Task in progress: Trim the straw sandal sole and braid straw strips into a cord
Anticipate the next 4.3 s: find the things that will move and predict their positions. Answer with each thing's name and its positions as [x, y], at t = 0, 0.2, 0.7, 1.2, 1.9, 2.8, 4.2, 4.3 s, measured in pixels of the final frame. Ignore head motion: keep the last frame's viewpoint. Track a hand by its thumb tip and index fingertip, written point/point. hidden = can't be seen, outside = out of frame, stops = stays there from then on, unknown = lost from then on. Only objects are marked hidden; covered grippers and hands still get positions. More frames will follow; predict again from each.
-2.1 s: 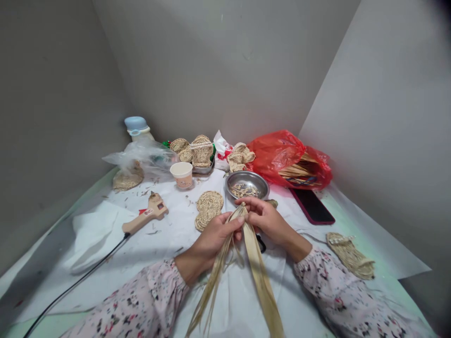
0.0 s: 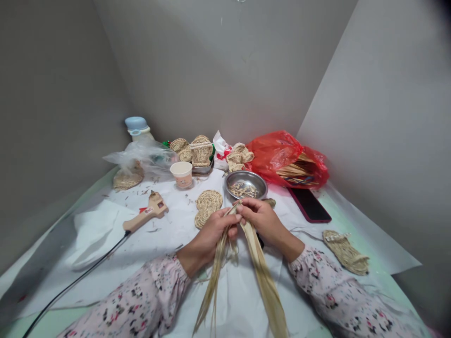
bunch of pale straw strips: [238, 231] [241, 231] [253, 214] [249, 221] [243, 231] [239, 231] stops
left hand: [243, 217]/[241, 220] [249, 215]/[244, 216] [258, 234]/[257, 233] [256, 276]/[261, 265] [245, 213]/[251, 216] [247, 216]/[247, 220] [245, 214]/[243, 221] [245, 214]/[242, 223]
right hand: [238, 208]/[234, 208] [241, 202]/[238, 202] [258, 189]/[253, 188] unknown

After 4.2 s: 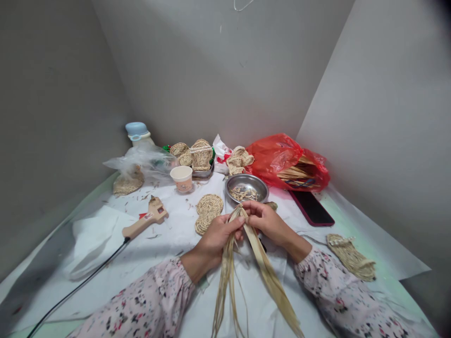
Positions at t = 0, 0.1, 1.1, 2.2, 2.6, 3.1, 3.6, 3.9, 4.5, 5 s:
bunch of pale straw strips: [238, 237] [238, 236] [240, 239] [268, 195] [276, 206] [244, 238] [239, 237] stops
left hand: [247, 218]/[244, 225] [247, 218]/[244, 227] [249, 225]/[249, 228] [261, 263]/[261, 256] [253, 246]/[263, 235] [247, 217]/[252, 220] [247, 222]/[249, 226] [249, 220]/[250, 227] [247, 220]/[248, 229] [248, 221]/[246, 230]
right hand: [244, 222]/[237, 211] [244, 222]/[238, 211] [241, 214]/[238, 218] [279, 182]/[281, 190] [278, 181]/[276, 184] [246, 213]/[238, 210] [248, 219]/[238, 208] [247, 221]/[239, 209] [248, 222]/[238, 210] [247, 225]/[237, 210]

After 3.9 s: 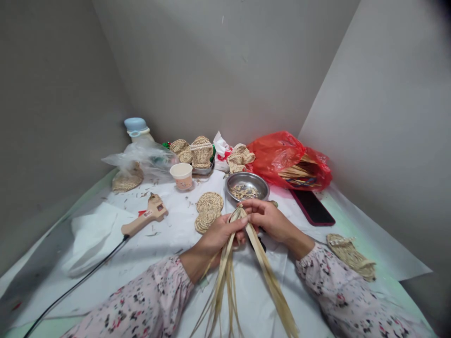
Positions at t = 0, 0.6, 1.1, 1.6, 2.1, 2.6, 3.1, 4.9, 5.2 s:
bunch of pale straw strips: [238, 237] [239, 237] [239, 237] [238, 238] [239, 239] [238, 240] [238, 238] [281, 198] [253, 225]
left hand: [249, 219]/[250, 226] [247, 218]/[248, 228] [248, 220]/[246, 229] [248, 220]/[247, 218] [246, 221]/[243, 225] [246, 222]/[240, 227] [247, 223]/[248, 227] [242, 228]/[257, 219] [236, 206]/[253, 216]
right hand: [247, 220]/[239, 207] [248, 221]/[237, 208] [246, 223]/[237, 209] [246, 223]/[238, 214] [246, 216]/[239, 211] [241, 214]/[240, 216] [241, 211]/[241, 215] [277, 184]/[282, 192] [253, 200]/[253, 204]

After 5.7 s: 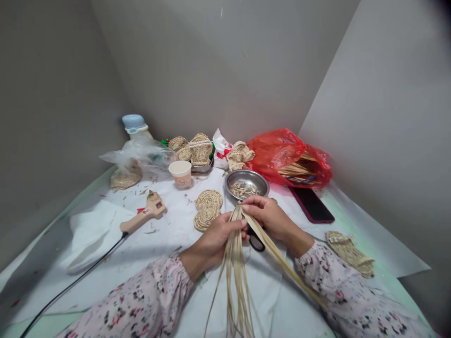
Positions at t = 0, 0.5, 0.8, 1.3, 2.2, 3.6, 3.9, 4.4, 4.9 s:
bunch of pale straw strips: [240, 236] [238, 233] [238, 234] [238, 234] [238, 235] [272, 197] [273, 208] [243, 237] [240, 237]
left hand: [249, 222]/[248, 222] [249, 216]/[250, 221] [248, 216]/[249, 221] [248, 217]/[249, 219] [247, 216]/[245, 218] [262, 268]/[267, 251] [251, 224]/[260, 230] [253, 222]/[251, 226] [253, 222]/[253, 219]
right hand: [243, 208]/[242, 207] [248, 220]/[238, 208] [247, 220]/[238, 207] [248, 216]/[239, 206] [246, 219]/[239, 208] [281, 179]/[285, 186] [273, 182]/[271, 185] [245, 213]/[239, 205] [245, 213]/[241, 204]

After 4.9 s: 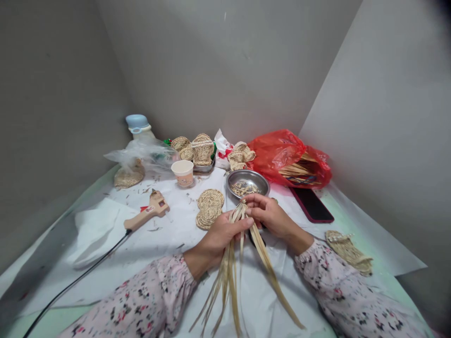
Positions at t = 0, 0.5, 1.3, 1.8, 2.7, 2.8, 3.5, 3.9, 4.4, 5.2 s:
bunch of pale straw strips: [241, 235] [240, 231] [239, 232] [239, 233] [237, 233] [237, 232] [240, 232] [249, 217] [274, 192] [241, 236]
left hand: [255, 220]/[254, 218] [250, 219]/[250, 225] [249, 217]/[244, 226] [249, 215]/[243, 225] [246, 217]/[242, 223] [245, 216]/[242, 219] [249, 219]/[251, 228] [257, 232]/[257, 239] [260, 245]/[260, 246] [251, 218]/[251, 216]
right hand: [247, 212]/[242, 203] [246, 211]/[241, 201] [246, 217]/[238, 204] [246, 219]/[236, 206] [243, 219]/[237, 211] [244, 218]/[237, 210] [245, 205]/[244, 213] [263, 190]/[261, 200] [290, 178]/[289, 191] [245, 209]/[243, 207]

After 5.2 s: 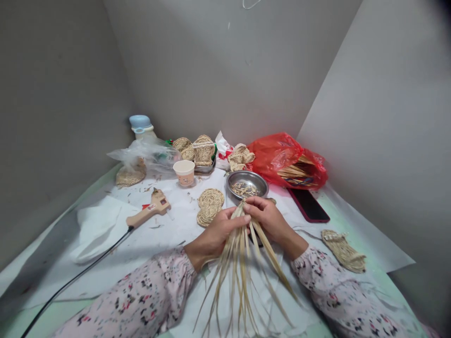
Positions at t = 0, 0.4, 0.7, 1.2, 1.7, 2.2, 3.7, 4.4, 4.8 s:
left hand: [251, 215]/[251, 214] [246, 214]/[242, 219] [246, 213]/[244, 219] [242, 209]/[241, 217] [240, 209]/[240, 218] [241, 210]/[238, 216] [245, 217]/[243, 220] [246, 218]/[246, 218] [252, 225]/[252, 230]
right hand: [245, 207]/[243, 206] [245, 206]/[249, 215] [246, 206]/[248, 214] [240, 214]/[242, 211] [246, 210]/[248, 216] [245, 209]/[250, 214] [245, 218]/[240, 204] [246, 210]/[240, 205] [244, 205]/[242, 206]

